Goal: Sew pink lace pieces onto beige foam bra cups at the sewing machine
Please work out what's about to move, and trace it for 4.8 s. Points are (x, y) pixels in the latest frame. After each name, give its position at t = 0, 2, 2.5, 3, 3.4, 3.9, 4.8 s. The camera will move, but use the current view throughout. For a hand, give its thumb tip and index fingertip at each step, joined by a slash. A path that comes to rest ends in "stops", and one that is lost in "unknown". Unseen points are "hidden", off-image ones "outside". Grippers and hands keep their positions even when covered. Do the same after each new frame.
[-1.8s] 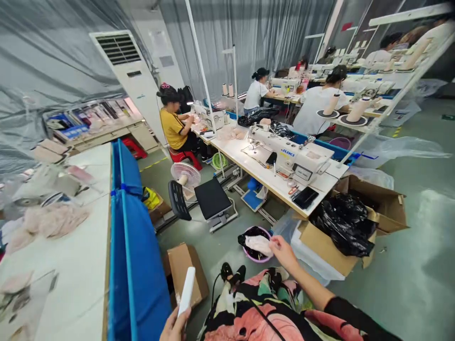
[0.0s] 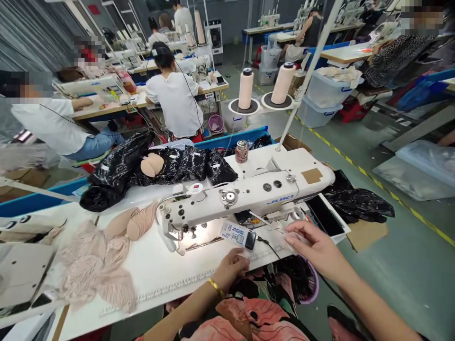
white power bank with cable: (238, 235) (226, 254) stops
pink lace piece: (277, 237) (176, 280) (167, 281) (168, 281) (161, 285) (151, 284) (156, 281)
black thread snips: hidden hidden hidden hidden (223, 279) (184, 262) (181, 252)
left hand: (254, 258)/(247, 253) (170, 260)/(172, 261) (164, 254)/(169, 258) (164, 262)/(167, 262) (162, 269)/(164, 266) (147, 273)/(152, 269) (151, 281)/(155, 272)
right hand: (290, 239)/(288, 234) (237, 235)/(234, 235) (256, 233)/(253, 232) unknown

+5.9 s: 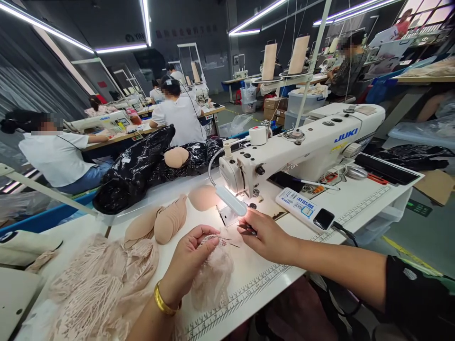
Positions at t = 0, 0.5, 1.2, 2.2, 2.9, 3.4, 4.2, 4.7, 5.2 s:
pink lace piece: (215, 267) (219, 269) (219, 271) (220, 269) (217, 267) (213, 265) (215, 263) (219, 267) (225, 263)
black thread snips: (247, 229) (242, 247) (240, 269) (249, 236) (270, 271) (286, 222) (268, 237) (287, 225) (239, 233)
left hand: (220, 238)/(218, 235) (225, 240)/(223, 238) (229, 244)/(227, 242) (228, 240)/(225, 241) (221, 235)/(219, 234) (215, 231)/(213, 230) (209, 223)/(208, 227) (214, 225)/(215, 230) (215, 224)/(221, 224)
right hand: (243, 231)/(246, 232) (239, 247)/(235, 245) (249, 252)/(243, 256) (246, 245)/(246, 242) (267, 273)/(268, 276) (286, 216)/(270, 209) (268, 234)/(259, 237) (286, 219)/(270, 222) (229, 255)/(239, 243)

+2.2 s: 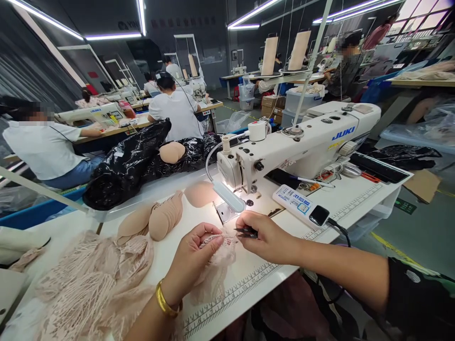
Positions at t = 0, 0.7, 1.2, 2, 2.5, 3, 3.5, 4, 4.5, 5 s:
pink lace piece: (215, 265) (213, 263) (209, 261) (211, 259) (215, 263) (221, 259) (222, 238) (220, 241) (224, 249) (226, 249)
black thread snips: (245, 232) (267, 266) (282, 218) (264, 234) (283, 221) (236, 229) (241, 216) (241, 216) (243, 218) (244, 214)
left hand: (225, 236)/(221, 237) (218, 231)/(215, 231) (212, 227)/(209, 226) (205, 218)/(204, 223) (211, 221)/(211, 226) (211, 219)/(217, 221) (209, 205)/(224, 208) (215, 211)/(218, 213) (233, 224)/(231, 231) (230, 222)/(230, 230)
right hand: (242, 241)/(243, 238) (263, 268)/(264, 272) (283, 212)/(267, 206) (264, 231)/(255, 234) (283, 215)/(266, 218) (226, 251)/(235, 239) (228, 230)/(235, 224) (228, 226)/(234, 228) (230, 226)/(232, 226) (231, 219)/(239, 221)

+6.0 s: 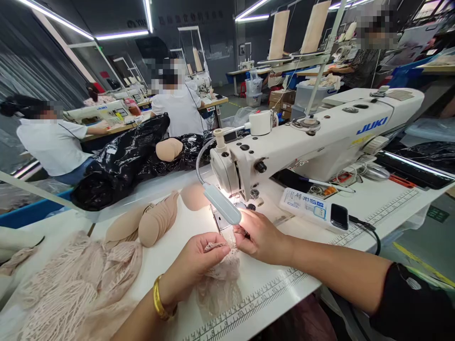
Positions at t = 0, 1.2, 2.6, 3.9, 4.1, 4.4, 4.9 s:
pink lace piece: (220, 270) (220, 274) (230, 288) (225, 281) (228, 276) (222, 277) (222, 268)
black thread snips: (246, 234) (249, 241) (251, 255) (273, 236) (273, 248) (248, 246) (248, 230)
left hand: (234, 245)/(224, 257) (208, 229)/(210, 233) (219, 252)/(221, 262) (208, 252)/(212, 257) (215, 245)/(217, 248) (212, 234)/(211, 238) (226, 241)/(220, 232)
right hand: (238, 234)/(245, 235) (231, 261)/(243, 250) (241, 255)/(238, 260) (275, 233)/(269, 235) (257, 261)/(252, 237) (225, 264)/(234, 257) (230, 238)/(239, 241)

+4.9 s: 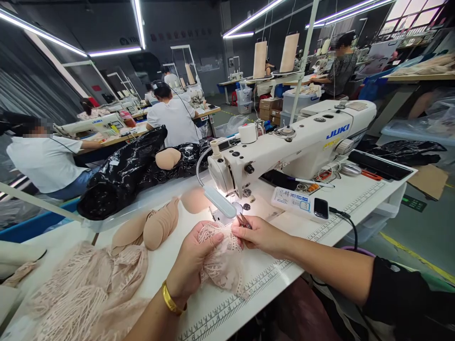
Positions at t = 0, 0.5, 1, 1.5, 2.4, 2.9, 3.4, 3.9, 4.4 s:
black thread snips: (244, 223) (243, 224) (244, 224) (244, 223) (243, 224) (249, 214) (248, 224) stops
left hand: (225, 232)/(220, 228) (223, 228)/(220, 223) (225, 230)/(220, 223) (225, 231)/(221, 223) (228, 233)/(221, 224) (227, 232)/(221, 223) (216, 226)/(220, 225) (215, 223)/(217, 234) (214, 222)/(215, 236)
right hand: (228, 229)/(237, 234) (230, 234)/(237, 233) (230, 232)/(237, 235) (231, 231)/(237, 235) (232, 238)/(238, 235) (235, 222)/(243, 226) (232, 235)/(233, 227) stops

